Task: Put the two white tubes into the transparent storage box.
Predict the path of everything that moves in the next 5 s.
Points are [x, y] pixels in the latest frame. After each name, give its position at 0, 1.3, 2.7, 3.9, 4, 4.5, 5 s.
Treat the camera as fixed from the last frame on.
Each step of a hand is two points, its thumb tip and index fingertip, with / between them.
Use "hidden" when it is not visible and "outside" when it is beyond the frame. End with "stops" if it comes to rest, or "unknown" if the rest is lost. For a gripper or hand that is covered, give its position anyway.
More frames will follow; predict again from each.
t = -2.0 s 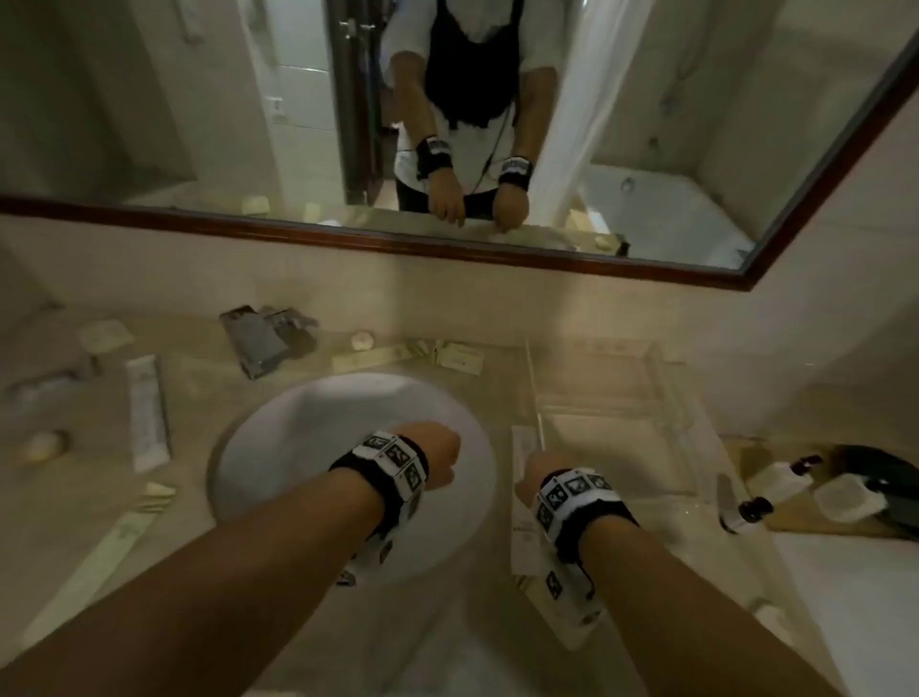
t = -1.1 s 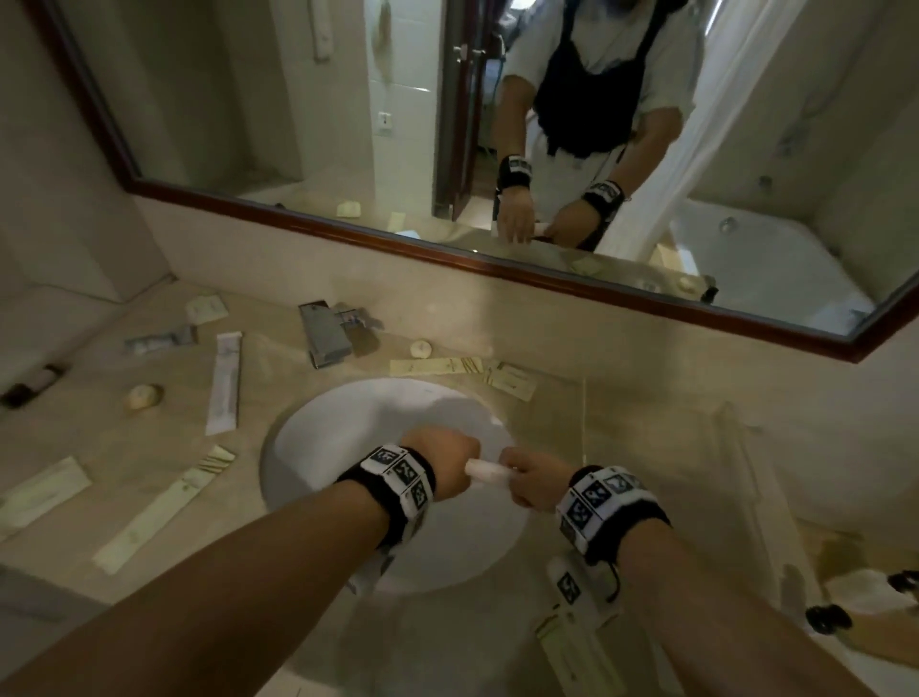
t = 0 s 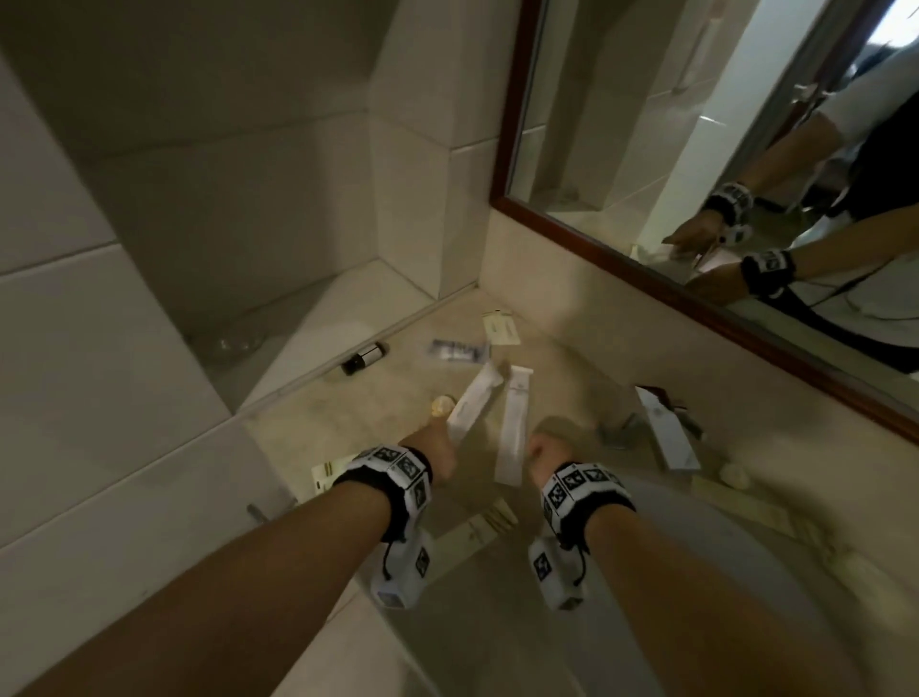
white tube packet: [474, 401] [644, 399] outside outside outside outside outside
white tube packet: [513, 424] [647, 390] outside outside outside outside outside
left hand: [450, 448]/[443, 410] [629, 445]/[629, 422] outside outside outside outside outside
right hand: [531, 461]/[532, 456] [615, 475]/[635, 497] outside outside outside outside outside

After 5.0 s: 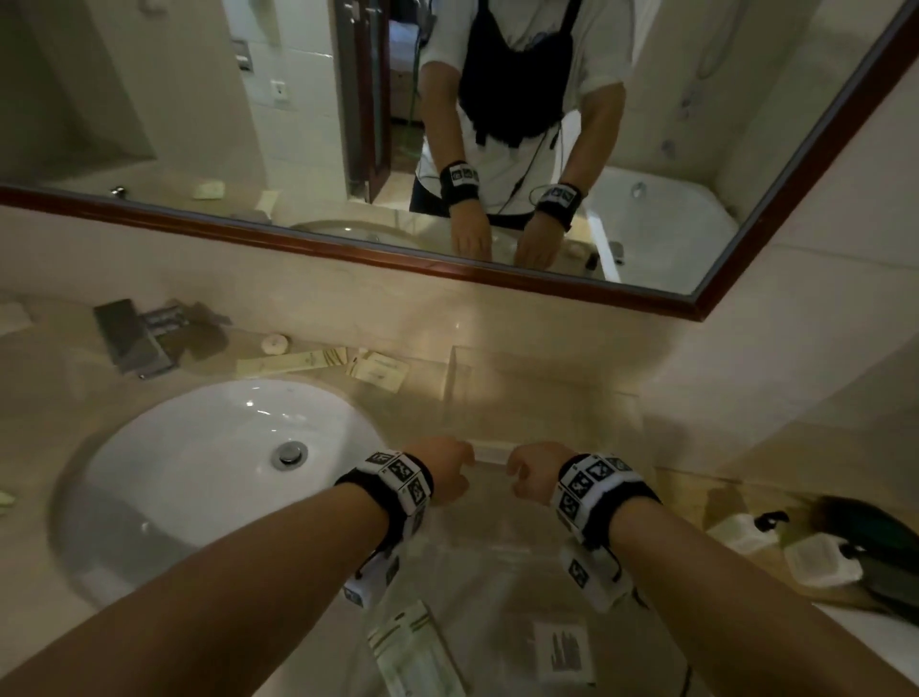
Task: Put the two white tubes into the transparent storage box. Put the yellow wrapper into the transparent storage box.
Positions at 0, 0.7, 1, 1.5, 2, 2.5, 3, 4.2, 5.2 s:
long yellow wrapper: outside outside outside outside [84, 477] [148, 454] [215, 416] [220, 483] [345, 453]
long yellow wrapper: [292, 362] [292, 362] [292, 362] [292, 362] [292, 362] [288, 362] [286, 334] [282, 484] [354, 453]
left hand: [464, 473]/[470, 450] [160, 460]/[180, 446] outside outside [114, 481]/[100, 490] [156, 450]/[165, 439] [218, 422]/[226, 424] [197, 510]/[212, 486] [324, 482]/[341, 448]
right hand: [514, 484]/[510, 468] [192, 470]/[205, 461] [23, 513]/[42, 497] [17, 513]/[30, 516] [233, 417]/[254, 391] [270, 400]/[290, 368] [285, 356]/[289, 350] [296, 531]/[309, 501] [371, 456]/[368, 445]

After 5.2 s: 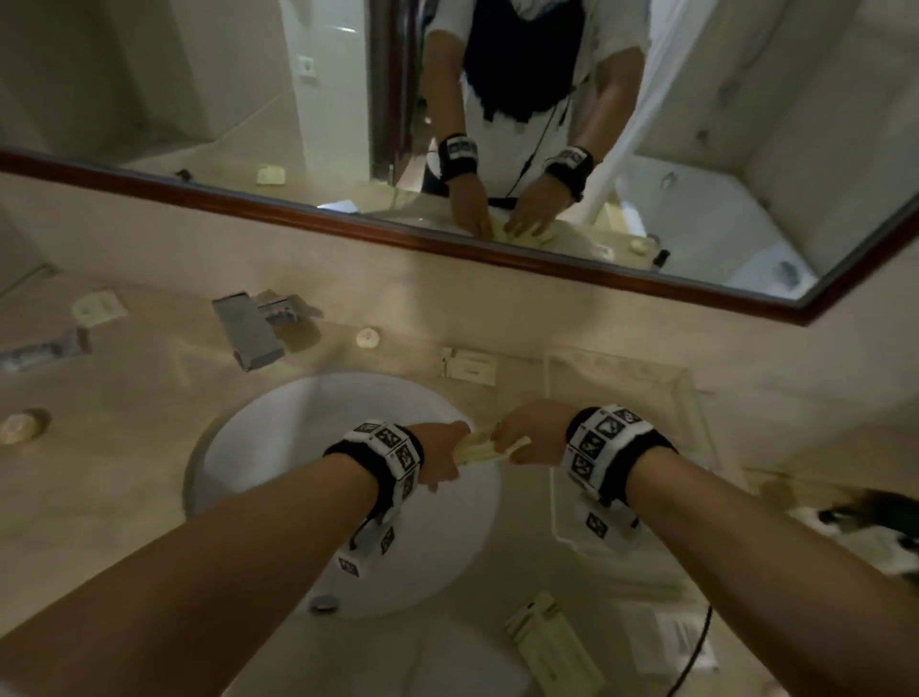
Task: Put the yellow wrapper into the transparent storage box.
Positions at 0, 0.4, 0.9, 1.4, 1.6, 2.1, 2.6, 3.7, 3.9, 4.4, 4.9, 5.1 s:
long yellow wrapper: [478, 450] [611, 480] [645, 495] [645, 509] [641, 500] [633, 470] [629, 473] [629, 473] [629, 473] [629, 473] hidden hidden
long yellow wrapper: [484, 450] [613, 481] [646, 495] [645, 509] [642, 500] [635, 470] stops
yellow sachet: [553, 647] [553, 647] [553, 647] [553, 647] [553, 647] [553, 647] [553, 647] [549, 656] [518, 634] [403, 486] [360, 407] [363, 406]
left hand: [461, 478]/[465, 444] [619, 487]/[606, 485] [621, 486]/[611, 482] [612, 479]/[610, 468] [619, 533]/[602, 526] [612, 514]/[604, 498] [624, 510]/[625, 496] [486, 601]/[492, 582] [457, 601]/[455, 582] [396, 489]/[396, 493] [358, 405]/[352, 414] [359, 406]/[356, 413]
right hand: [509, 453]/[496, 442] [628, 494]/[625, 490] [681, 503]/[678, 499] [687, 498]/[674, 489] [671, 537]/[659, 533] [666, 516]/[652, 498] [654, 519]/[643, 512] [550, 651]/[553, 602] [501, 613]/[517, 567] [418, 489]/[435, 453] [448, 414]/[444, 402] [451, 405]/[440, 401]

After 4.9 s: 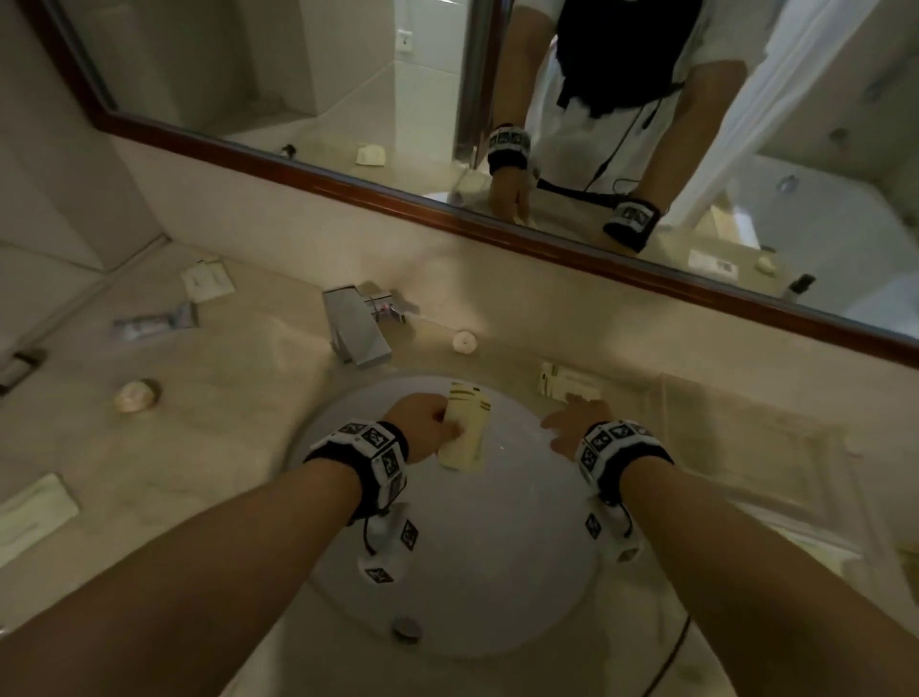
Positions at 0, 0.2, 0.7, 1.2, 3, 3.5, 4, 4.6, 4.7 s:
yellow sachet: [464, 425] [464, 422] [447, 430] [323, 457] [52, 350] [77, 303] [80, 309] [34, 347] [42, 357]
yellow sachet: [570, 384] [567, 381] [512, 413] [392, 445] [94, 356] [108, 314] [111, 320] [98, 350] [114, 357]
yellow sachet: [32, 517] [32, 517] [32, 517] [32, 517] [72, 353] [91, 308] [94, 314] [62, 348] [74, 357]
small yellow sachet: [207, 280] [207, 280] [207, 280] [207, 280] [207, 280] [200, 278] [194, 275] [84, 325] [80, 340]
left hand: [462, 424]/[452, 430] [461, 423]/[453, 427] [443, 431]/[440, 428] [316, 461]/[325, 444] [64, 346]/[75, 346] [92, 295]/[86, 278] [91, 300]/[95, 290] [39, 318]/[75, 331] [80, 331]/[109, 333]
right hand: [550, 442]/[543, 425] [552, 430]/[537, 422] [518, 431]/[514, 412] [404, 450]/[406, 431] unknown

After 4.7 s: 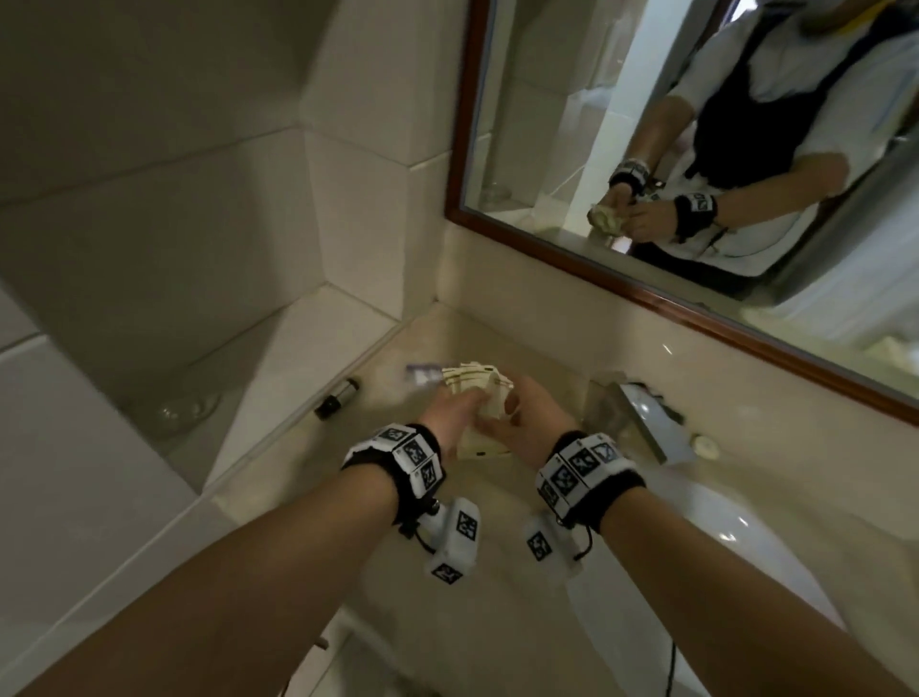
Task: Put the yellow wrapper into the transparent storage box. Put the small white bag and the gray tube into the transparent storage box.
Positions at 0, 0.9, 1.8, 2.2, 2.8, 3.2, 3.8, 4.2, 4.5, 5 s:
yellow sachet: [478, 411] outside outside outside outside outside outside outside outside outside
yellow sachet: [478, 411] outside outside outside outside outside outside outside outside outside
yellow sachet: [478, 411] outside outside outside outside outside outside outside outside outside
small yellow sachet: [482, 398] outside outside outside outside outside outside outside outside outside
left hand: [488, 392]/[489, 393] outside outside outside outside outside outside outside outside outside
right hand: [478, 418]/[493, 385] outside outside outside outside outside outside outside outside outside

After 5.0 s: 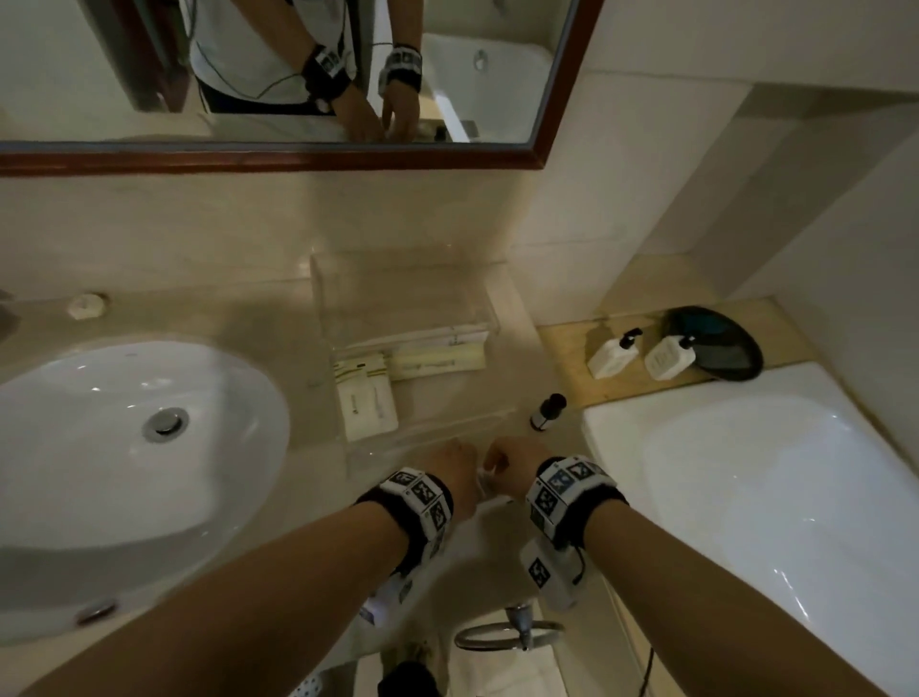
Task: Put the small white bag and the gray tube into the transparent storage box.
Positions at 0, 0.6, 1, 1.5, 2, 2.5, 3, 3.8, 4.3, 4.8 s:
small white bag: [485, 481] [449, 470] [337, 424] [32, 511] outside outside outside outside outside outside
left hand: [470, 500]/[466, 462] [448, 488]/[437, 474] [320, 452]/[290, 413] [27, 506]/outside outside outside outside outside outside outside
right hand: [485, 477]/[488, 469] [451, 472]/[457, 462] [355, 422]/[355, 422] [96, 506]/[102, 490] outside outside outside outside outside outside

